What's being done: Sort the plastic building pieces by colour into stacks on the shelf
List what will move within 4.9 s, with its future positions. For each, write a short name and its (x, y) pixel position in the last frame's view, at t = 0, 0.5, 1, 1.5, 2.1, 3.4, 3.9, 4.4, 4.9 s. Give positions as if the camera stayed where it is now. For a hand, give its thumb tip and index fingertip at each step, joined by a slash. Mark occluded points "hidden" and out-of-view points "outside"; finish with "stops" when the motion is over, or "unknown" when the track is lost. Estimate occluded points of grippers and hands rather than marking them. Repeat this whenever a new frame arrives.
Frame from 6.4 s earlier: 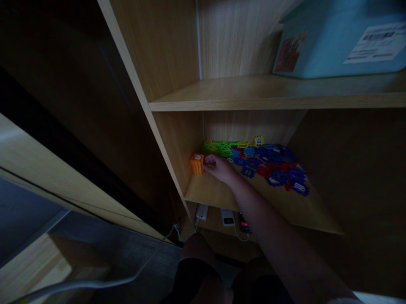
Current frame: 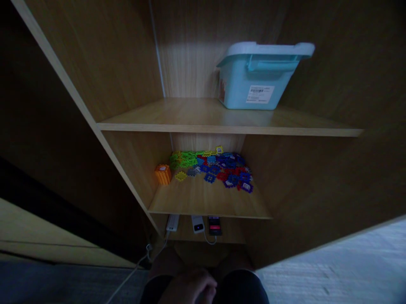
blue square plastic piece: (209, 177) (209, 177) (209, 177) (209, 177) (210, 180) (208, 183) (208, 184) (206, 181) (211, 187)
blue square plastic piece: (230, 183) (230, 183) (229, 182) (228, 182) (228, 180) (219, 185) stops

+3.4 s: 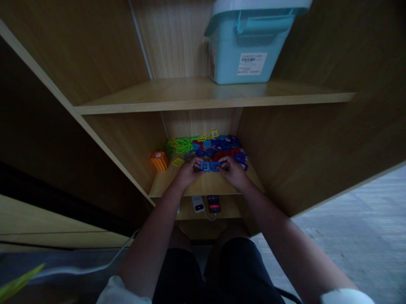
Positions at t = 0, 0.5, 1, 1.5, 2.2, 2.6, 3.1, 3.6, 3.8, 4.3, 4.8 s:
left hand: (203, 172)/(203, 163) (204, 171)/(202, 165) (199, 168)/(199, 163) (208, 176)/(206, 168) (203, 177)/(207, 170) (203, 177)/(207, 170) (203, 177)/(207, 170) (203, 177)/(207, 171) (203, 177)/(207, 171) (197, 167)/(202, 165) (208, 155)/(210, 157)
right hand: (218, 168)/(219, 163) (217, 167)/(219, 166) (214, 174)/(215, 169) (214, 172)/(217, 166) (211, 176)/(212, 169) (210, 176)/(211, 169) (214, 176)/(212, 167) (213, 176)/(212, 168) (213, 176)/(212, 168) (214, 171)/(214, 167) (217, 167)/(217, 167)

